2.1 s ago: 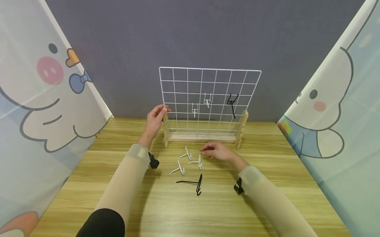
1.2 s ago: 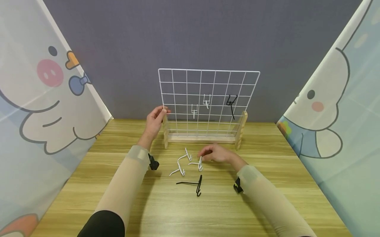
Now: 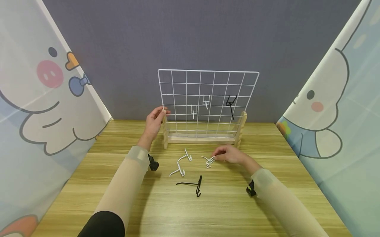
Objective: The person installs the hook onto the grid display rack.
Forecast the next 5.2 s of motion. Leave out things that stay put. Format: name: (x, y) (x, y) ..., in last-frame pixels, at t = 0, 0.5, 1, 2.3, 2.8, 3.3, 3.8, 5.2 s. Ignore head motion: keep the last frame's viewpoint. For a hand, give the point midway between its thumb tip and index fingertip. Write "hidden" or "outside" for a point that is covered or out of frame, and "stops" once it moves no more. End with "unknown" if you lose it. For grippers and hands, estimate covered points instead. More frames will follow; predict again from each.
white metal hook: (210, 161) (210, 162) (206, 164) (204, 165) (204, 160) (205, 151) (210, 140) (214, 119)
right hand: (214, 160) (216, 163) (212, 170) (208, 168) (208, 166) (207, 157) (212, 145) (215, 121)

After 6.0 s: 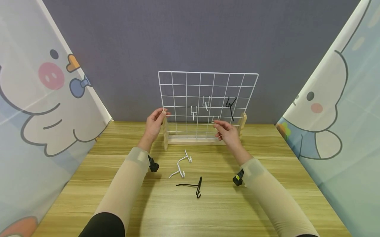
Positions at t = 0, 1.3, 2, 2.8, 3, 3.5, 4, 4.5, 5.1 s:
white metal hook: (186, 157) (186, 157) (186, 157) (186, 157) (187, 156) (195, 156) (201, 157) (203, 161) (203, 162)
right hand: (216, 123) (215, 138) (194, 155) (189, 161) (190, 160) (198, 158) (205, 157) (205, 160) (209, 165)

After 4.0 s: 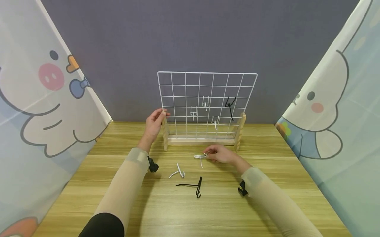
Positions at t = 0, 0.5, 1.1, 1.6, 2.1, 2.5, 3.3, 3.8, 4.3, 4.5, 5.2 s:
white metal hook: (201, 157) (202, 161) (202, 162) (202, 162) (203, 162) (203, 161) (203, 159) (204, 157) (203, 153) (201, 149) (205, 114)
right hand: (204, 157) (204, 160) (208, 165) (204, 167) (204, 167) (205, 167) (205, 166) (206, 164) (204, 159) (201, 153) (206, 119)

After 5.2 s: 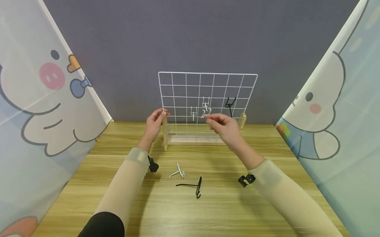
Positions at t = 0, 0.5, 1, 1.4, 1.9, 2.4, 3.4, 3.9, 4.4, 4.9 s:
white metal hook: (205, 114) (218, 95) (220, 91) (220, 89) (220, 92) stops
right hand: (206, 119) (219, 98) (220, 93) (219, 91) (219, 93) (222, 93) (219, 142) (208, 170) (200, 183) (201, 184)

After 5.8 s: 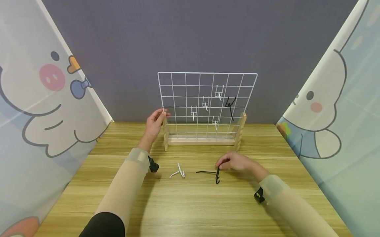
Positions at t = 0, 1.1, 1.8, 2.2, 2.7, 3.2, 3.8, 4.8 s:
long black metal hook: (215, 174) (209, 171) (205, 171) (205, 170) (205, 169) (206, 166) (206, 167) (202, 148)
right hand: (218, 170) (217, 177) (212, 170) (207, 167) (207, 168) (212, 171) (209, 174) (202, 154)

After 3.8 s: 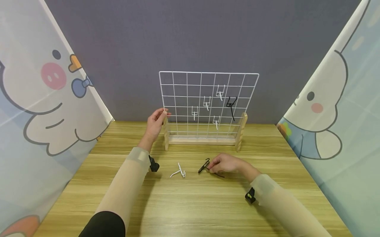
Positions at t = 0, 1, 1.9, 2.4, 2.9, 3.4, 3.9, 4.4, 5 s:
long black metal hook: (206, 167) (203, 148) (215, 125) (230, 108) (244, 96) (249, 91) (245, 92) (245, 95) (246, 96)
right hand: (209, 174) (202, 154) (216, 131) (232, 113) (247, 99) (251, 92) (248, 93) stops

